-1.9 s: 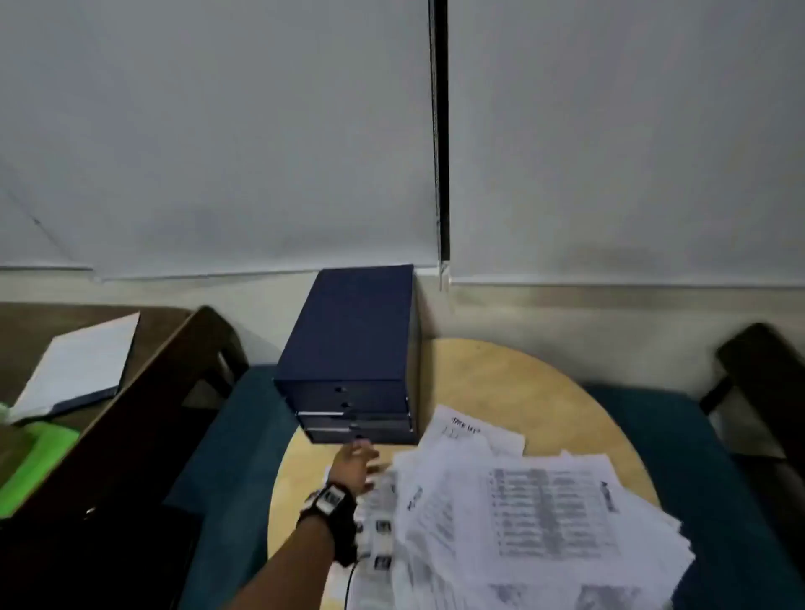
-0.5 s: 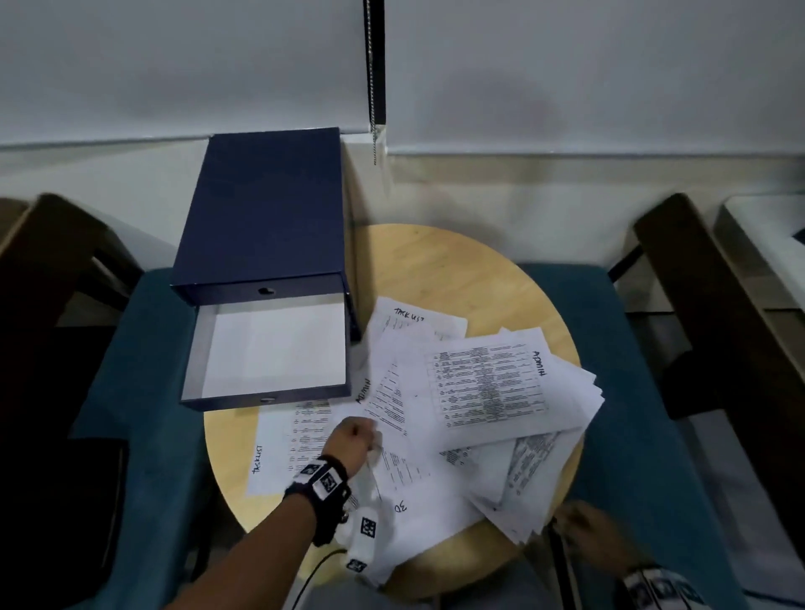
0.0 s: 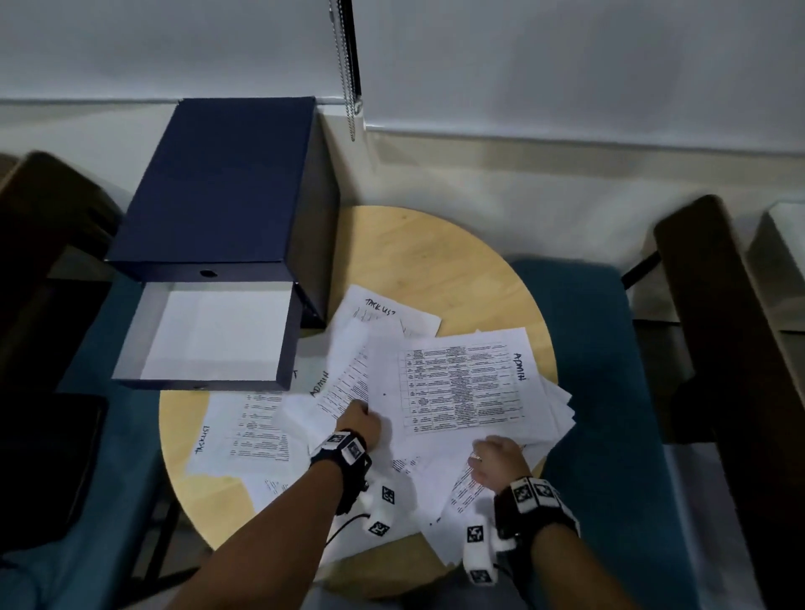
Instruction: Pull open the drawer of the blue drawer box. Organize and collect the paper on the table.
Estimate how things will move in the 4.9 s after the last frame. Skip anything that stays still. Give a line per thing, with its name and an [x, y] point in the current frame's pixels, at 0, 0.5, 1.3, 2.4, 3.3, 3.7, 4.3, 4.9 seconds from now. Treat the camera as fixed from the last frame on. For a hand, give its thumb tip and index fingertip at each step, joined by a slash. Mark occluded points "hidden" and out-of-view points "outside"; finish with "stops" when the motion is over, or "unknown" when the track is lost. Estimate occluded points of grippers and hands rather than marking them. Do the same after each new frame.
stack of printed white papers: [459, 390] [442, 399] [338, 461] [390, 423] [365, 440] [355, 440] [356, 442] [372, 428]
left hand: [372, 416]/[370, 413] [355, 425]/[362, 431] [299, 476]/[295, 485] [314, 424]/[302, 432] [323, 441]/[302, 435] [314, 445]/[299, 442] [316, 443]/[298, 444] [334, 424]/[309, 426]
right hand: [475, 449]/[480, 453] [471, 406]/[475, 399] [426, 401]/[439, 368] [459, 431]/[457, 421] [474, 419]/[494, 388] [496, 429]/[495, 410] [530, 400]/[528, 398] [427, 456]/[428, 458]

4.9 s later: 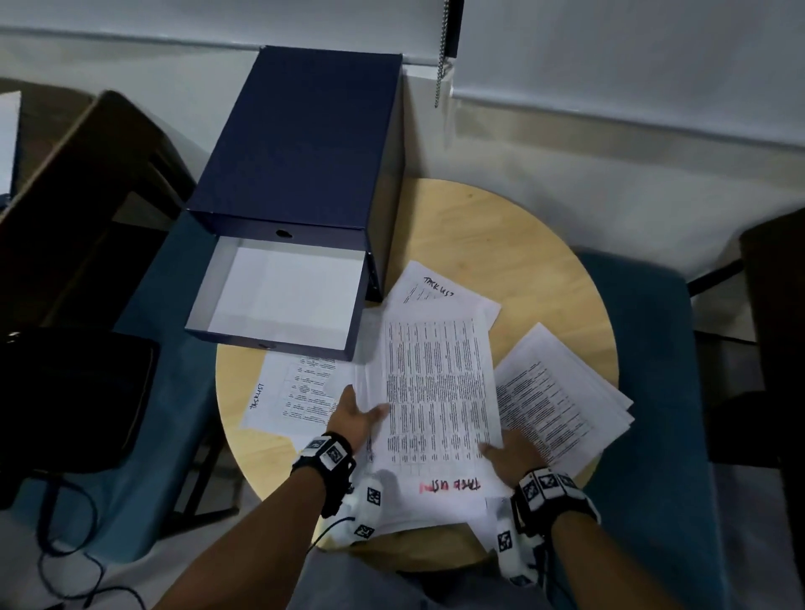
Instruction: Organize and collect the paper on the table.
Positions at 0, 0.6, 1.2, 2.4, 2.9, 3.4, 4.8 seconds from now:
stack of printed white papers: [434, 409] [493, 397] [487, 411] [498, 421] [493, 417] [488, 415] [481, 410]
left hand: [390, 399]/[362, 397] [437, 389]/[428, 370] [370, 398]/[364, 387] [428, 405]/[432, 387] [368, 376]/[355, 351] [381, 380]/[384, 366] [406, 424]/[407, 410]
right hand: [480, 443]/[479, 445] [522, 432]/[523, 417] [523, 444]/[524, 425] [549, 410]/[535, 420] [532, 444]/[528, 428] [525, 443]/[528, 433] [520, 435]/[525, 429]

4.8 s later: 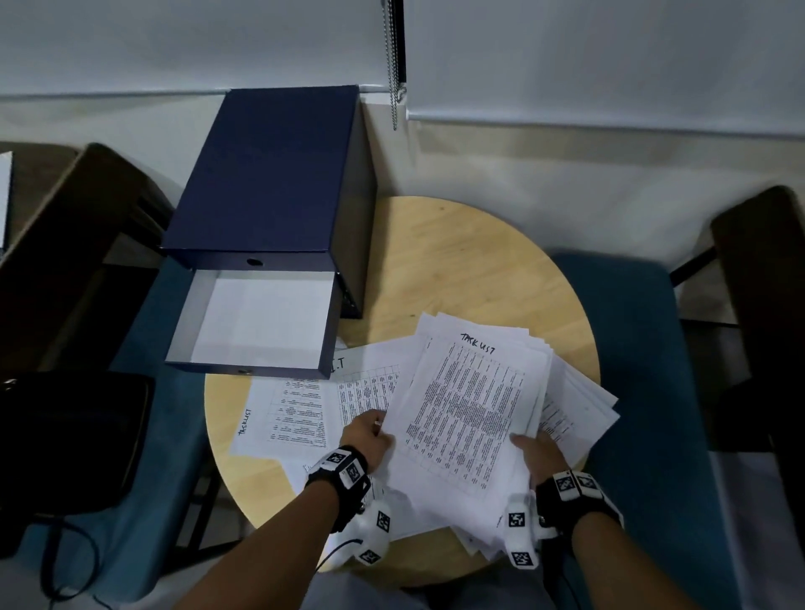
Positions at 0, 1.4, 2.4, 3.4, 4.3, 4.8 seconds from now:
stack of printed white papers: [465, 418] [409, 421] [408, 419] [432, 420] [418, 416] [481, 344]
left hand: [389, 437]/[391, 423] [368, 429]/[347, 431] [366, 430]/[352, 426] [364, 427]/[361, 432] [376, 430]/[362, 398] [409, 387]/[403, 357]
right hand: [507, 439]/[515, 433] [553, 451]/[556, 451] [586, 375]/[595, 368] [498, 413]/[497, 406] [460, 426]/[475, 405] [523, 382]/[523, 359]

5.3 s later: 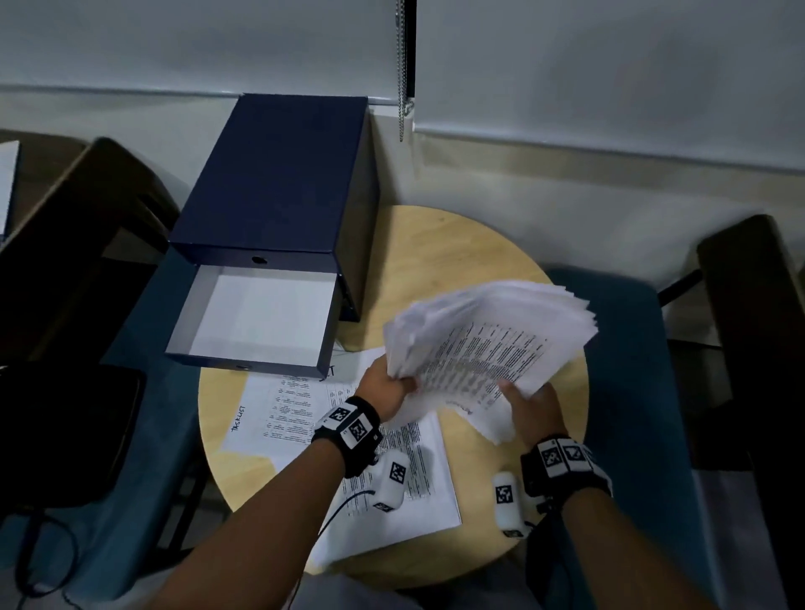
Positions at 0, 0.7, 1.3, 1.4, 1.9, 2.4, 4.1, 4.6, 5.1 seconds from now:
stack of printed white papers: [484, 352] [481, 415] [476, 415] [476, 418] [454, 392] [464, 421] [477, 398] [476, 416] [476, 414]
left hand: [420, 380]/[417, 368] [331, 431]/[327, 413] [350, 405]/[353, 408] [359, 379]/[363, 379] [395, 354]/[384, 354] [387, 414]/[390, 406] [387, 392]/[379, 379] [293, 430]/[282, 440] [281, 426]/[257, 422]
right hand: [503, 382]/[507, 369] [510, 431]/[522, 427] [507, 442]/[520, 424] [509, 444]/[520, 423] [503, 424]/[511, 421] [505, 439]/[509, 430] [509, 417]/[508, 402] [504, 440]/[529, 428] [502, 441]/[523, 430]

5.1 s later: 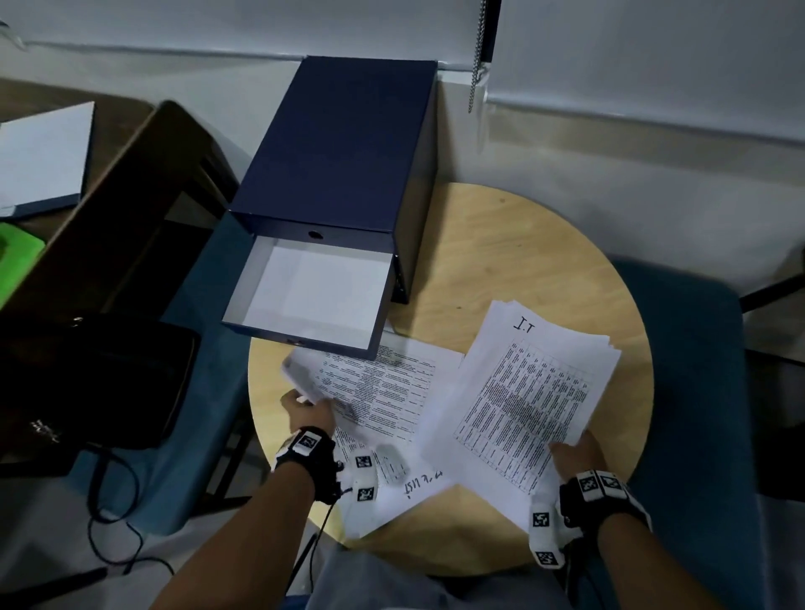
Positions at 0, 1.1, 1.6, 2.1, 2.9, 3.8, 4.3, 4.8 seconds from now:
stack of printed white papers: [523, 411] [518, 419] [521, 424] [527, 413] [519, 417] [520, 417] [516, 375] [524, 422]
left hand: [326, 402]/[303, 395] [461, 449]/[438, 474] [485, 338]/[487, 331] [480, 366]/[456, 342] [361, 425]/[312, 434] [453, 386]/[464, 350] [465, 348]/[454, 310] [476, 413]/[454, 403]
right hand: [549, 443]/[573, 433] [554, 439]/[568, 433] [564, 440]/[570, 432] [607, 417]/[575, 439] [562, 450]/[568, 439] [565, 450]/[581, 437] [572, 425]/[564, 442] [581, 453]/[576, 428]

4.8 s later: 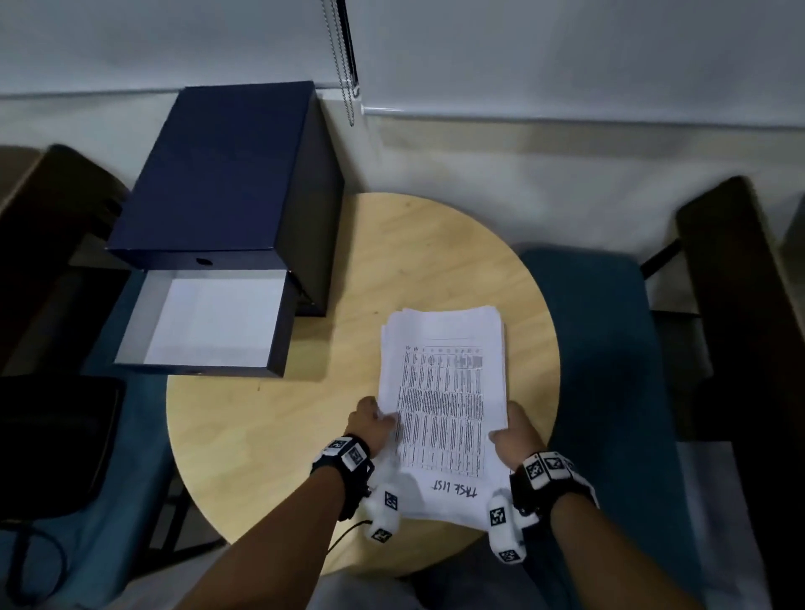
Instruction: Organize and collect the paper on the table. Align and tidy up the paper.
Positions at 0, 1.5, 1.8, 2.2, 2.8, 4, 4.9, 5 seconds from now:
stack of printed white papers: [443, 413] [394, 356] [381, 364] [363, 372] [370, 373] [390, 340] [373, 343] [371, 346]
left hand: [396, 413]/[379, 406] [340, 346]/[330, 329] [334, 362]/[309, 328] [292, 320]/[307, 317] [288, 313]/[310, 325] [344, 336]/[337, 296] [301, 290]/[311, 269] [294, 284]/[310, 268]
right hand: [494, 433]/[489, 410] [450, 369]/[471, 338] [430, 384]/[462, 347] [435, 337]/[448, 336] [471, 335]/[454, 340] [448, 358]/[459, 328] [449, 305]/[447, 300] [448, 302]/[446, 304]

